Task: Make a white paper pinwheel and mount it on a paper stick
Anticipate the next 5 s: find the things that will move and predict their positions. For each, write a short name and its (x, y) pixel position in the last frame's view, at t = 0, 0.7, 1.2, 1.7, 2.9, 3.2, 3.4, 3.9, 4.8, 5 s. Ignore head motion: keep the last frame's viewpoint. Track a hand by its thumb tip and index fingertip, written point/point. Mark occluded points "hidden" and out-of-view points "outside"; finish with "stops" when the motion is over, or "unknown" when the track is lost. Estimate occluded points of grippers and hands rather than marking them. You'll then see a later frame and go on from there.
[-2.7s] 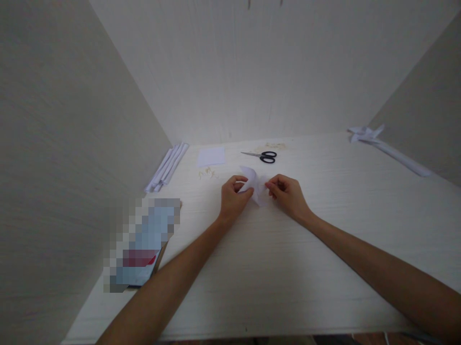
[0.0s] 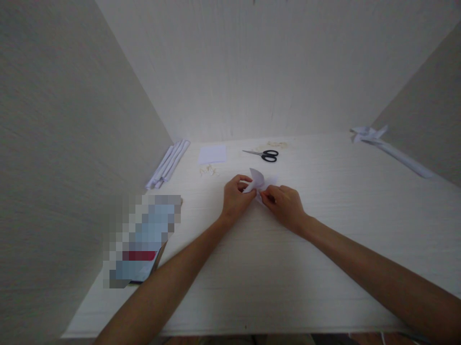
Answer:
right hand: (263, 193)/(267, 201) (262, 190)/(268, 197) (262, 189)/(268, 196) (262, 190)/(267, 196) (260, 190)/(269, 201) (260, 191)/(263, 198) (262, 192)/(259, 196) (262, 188)/(265, 194) (261, 189)/(268, 198) (261, 190)/(268, 198)

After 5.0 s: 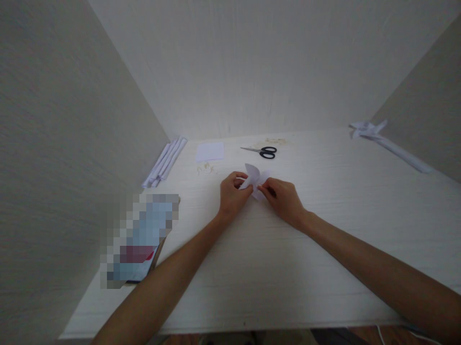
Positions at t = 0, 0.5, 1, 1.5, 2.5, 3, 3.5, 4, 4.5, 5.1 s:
right hand: (259, 187)/(266, 195) (259, 188)/(265, 196) (259, 189)/(267, 197) (260, 190)/(256, 193) (259, 189)/(265, 197) (261, 187)/(267, 196) (261, 186)/(265, 195) (260, 188)/(264, 195) (261, 186)/(265, 194) (260, 188)/(267, 196)

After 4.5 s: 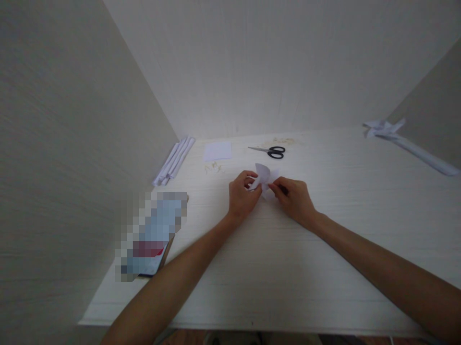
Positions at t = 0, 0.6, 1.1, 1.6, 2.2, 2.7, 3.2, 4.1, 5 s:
right hand: (270, 186)/(273, 193) (269, 188)/(275, 196) (268, 188)/(275, 197) (270, 187)/(270, 194) (269, 191)/(263, 186) (265, 191)/(267, 190) (265, 192)/(268, 190) (265, 192)/(270, 191) (266, 191)/(265, 190)

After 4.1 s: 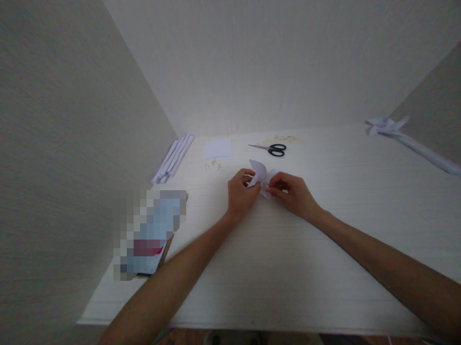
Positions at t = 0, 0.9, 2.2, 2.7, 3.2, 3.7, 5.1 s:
right hand: (266, 189)/(271, 189) (267, 189)/(266, 188) (267, 190)/(266, 189) (271, 186)/(268, 186) (273, 180)/(272, 182) (276, 179)/(275, 185) (270, 186)/(271, 188)

